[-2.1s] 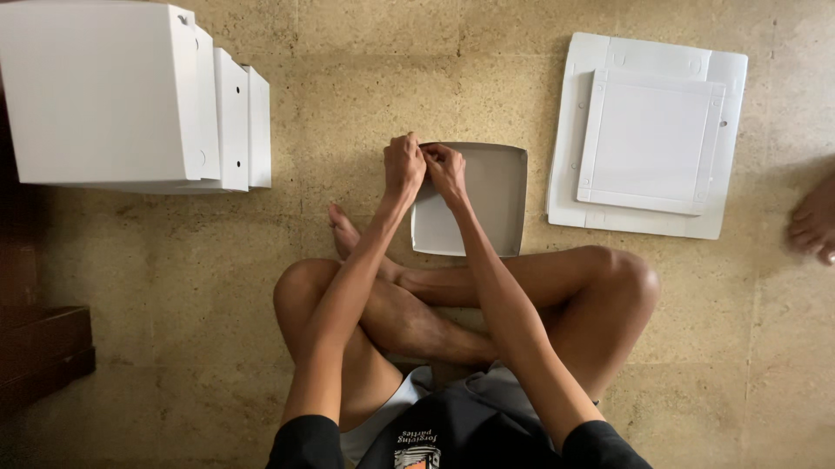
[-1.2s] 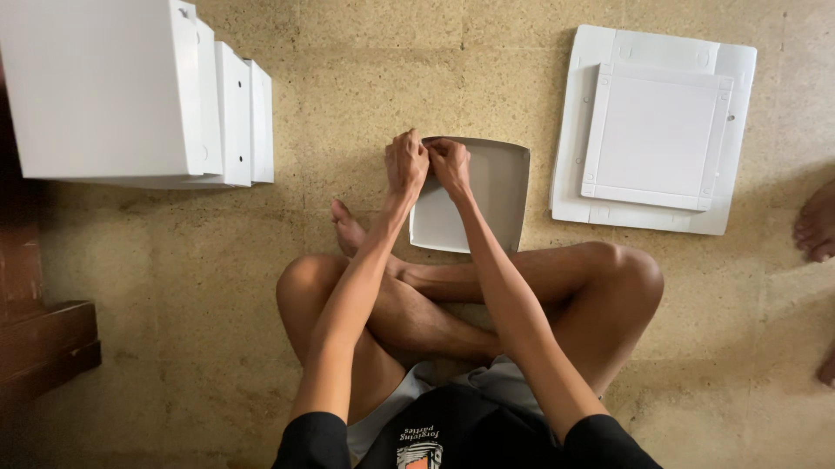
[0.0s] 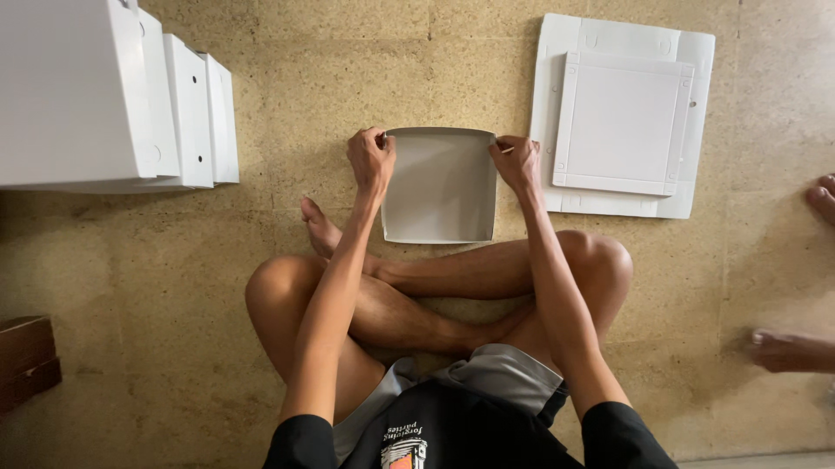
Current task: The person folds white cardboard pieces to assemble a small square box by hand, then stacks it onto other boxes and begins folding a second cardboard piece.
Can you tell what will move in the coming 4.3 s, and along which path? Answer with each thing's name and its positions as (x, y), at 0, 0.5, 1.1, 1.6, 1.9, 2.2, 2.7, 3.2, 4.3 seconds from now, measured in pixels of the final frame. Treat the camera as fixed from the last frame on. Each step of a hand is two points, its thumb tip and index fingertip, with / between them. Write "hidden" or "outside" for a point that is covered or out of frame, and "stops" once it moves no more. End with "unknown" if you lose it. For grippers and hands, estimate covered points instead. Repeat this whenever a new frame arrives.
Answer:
small white square cardboard box: (440, 186) (438, 185) (437, 186) (437, 184) (438, 173) (437, 84) (416, 137) stops
left hand: (387, 140)/(387, 142) (393, 146)/(384, 134) (386, 141)/(384, 143) (397, 137)/(385, 135) (384, 128)/(379, 119) (350, 118)/(354, 116) (363, 127)/(343, 102) (380, 137)/(366, 104) (415, 199)/(425, 149)
right hand: (488, 148)/(491, 148) (494, 146)/(498, 154) (493, 145)/(497, 151) (492, 145)/(495, 149) (496, 145)/(491, 138) (526, 135)/(514, 112) (485, 128)/(486, 103) (459, 133)/(471, 104) (436, 198)/(442, 137)

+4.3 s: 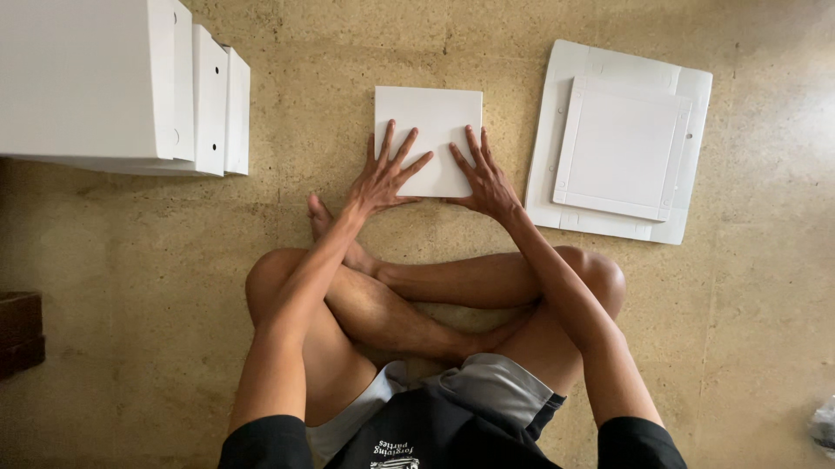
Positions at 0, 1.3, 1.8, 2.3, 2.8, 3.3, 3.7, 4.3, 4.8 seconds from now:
small white square cardboard box: (428, 142) (431, 142) (424, 141) (348, 96) outside outside outside (225, 117) (225, 117)
stack of small flat white cardboard blanks: (621, 150) (621, 150) (621, 150) (621, 150) (621, 150) (621, 150) (621, 150) (621, 150) (597, 107)
left hand: (419, 202)/(433, 153) (407, 105)/(395, 76) (394, 107)/(354, 76) (332, 132)/(267, 74) outside outside outside (309, 189)/(269, 172) (529, 181)/(508, 154)
right hand: (440, 202)/(450, 143) (459, 107)/(473, 79) (462, 112)/(498, 80) (422, 130)/(449, 108) (92, 80)/(131, 35) (78, 104)/(138, 65) (82, 104)/(156, 72) (503, 108)/(507, 95) (622, 147)/(668, 141)

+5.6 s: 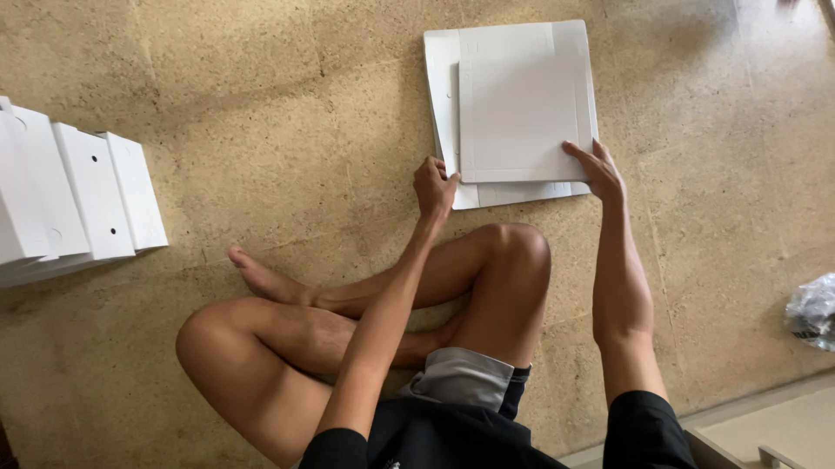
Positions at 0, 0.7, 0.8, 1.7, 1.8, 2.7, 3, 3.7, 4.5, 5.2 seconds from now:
large white and grey cardboard sheet: (510, 111) (513, 122) (516, 121) (218, 118) (278, 82) (346, 145) (343, 148) (344, 151) (345, 148) (328, 147)
stack of small flat white cardboard blanks: (526, 120) (572, 142) (567, 145) (528, 120) (528, 123) (518, 118) stops
left hand: (455, 178)/(442, 170) (468, 150)/(462, 135) (480, 154)/(470, 132) (154, 112)/(141, 100) (267, 163)/(273, 142) (266, 192)/(235, 168) (273, 187)/(271, 179) (190, 234)/(190, 244) (288, 189)/(257, 176) (303, 166)/(267, 133)
right hand: (567, 144)/(584, 139) (616, 168)/(619, 166) (612, 177)/(615, 174) (563, 147)/(574, 141) (555, 155)/(563, 154) (410, 169)/(423, 147) (412, 168)/(426, 149) (412, 171)/(420, 149) (417, 167)/(423, 140) (362, 158)/(374, 124)

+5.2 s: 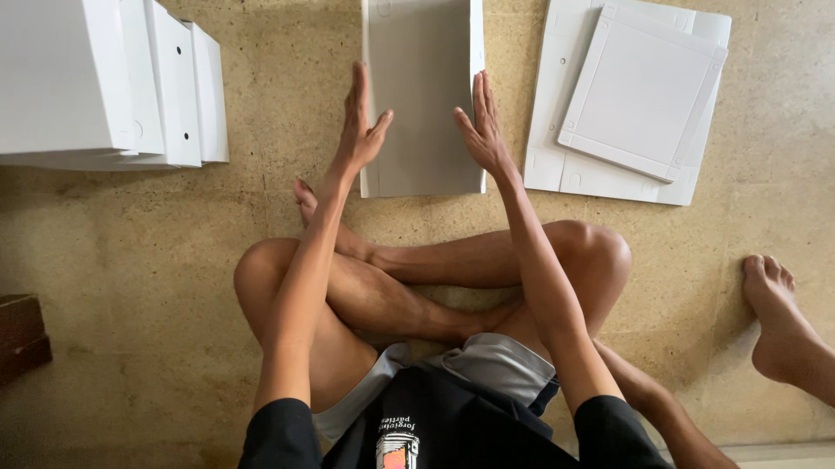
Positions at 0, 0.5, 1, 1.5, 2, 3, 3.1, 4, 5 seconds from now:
large white and grey cardboard sheet: (421, 91) (429, 89) stops
left hand: (391, 109)/(361, 65) (421, 108)/(410, 74) (426, 114)/(410, 73) (345, 111)/(328, 71) (406, 91)/(385, 58) (386, 200)/(388, 140) (383, 201)/(389, 139) (389, 194)/(398, 149) (357, 158)/(361, 147)
right hand: (457, 110)/(477, 72) (440, 119)/(456, 81) (438, 123)/(454, 81) (518, 119)/(533, 82) (455, 108)/(473, 68) (473, 176)/(472, 139) (466, 197)/(466, 144) (483, 192)/(474, 149) (495, 190)/(493, 151)

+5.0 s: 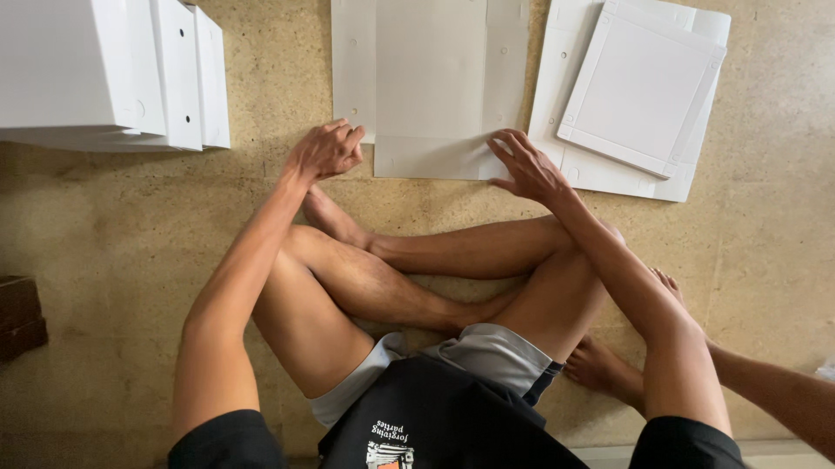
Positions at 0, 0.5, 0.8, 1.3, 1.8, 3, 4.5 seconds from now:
left hand: (355, 148)/(359, 137) (367, 114)/(342, 97) (367, 114)/(343, 100) (377, 173)/(362, 149) (395, 179)/(407, 134) stops
right hand: (491, 182)/(490, 144) (487, 184)/(487, 147) (490, 185)/(493, 139) (489, 189)/(486, 155) (501, 147)/(501, 146) (510, 119)/(509, 113) (510, 124)/(509, 109)

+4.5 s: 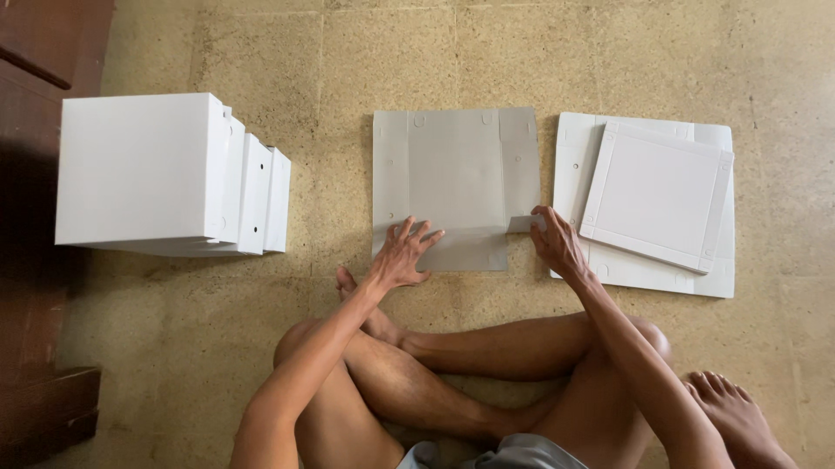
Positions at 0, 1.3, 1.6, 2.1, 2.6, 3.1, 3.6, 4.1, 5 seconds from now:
large white and grey cardboard sheet: (457, 190) (454, 191) (453, 192) (455, 190) (454, 189) (456, 188) (451, 182) (452, 171) (452, 176)
left hand: (424, 276)/(440, 234) (424, 276)/(440, 235) (427, 276)/(436, 238) (420, 279)/(434, 237) (415, 275)/(432, 238) (421, 273)/(428, 242) (434, 274)/(429, 241) (438, 229)/(413, 241) (421, 244)/(426, 241)
right hand: (534, 227)/(531, 214) (534, 227)/(531, 215) (534, 227)/(533, 217) (529, 254)/(524, 238) (510, 261)/(491, 245) (506, 276)/(489, 249) (494, 255)/(485, 240) (490, 227)/(492, 225) (523, 232)/(525, 224)

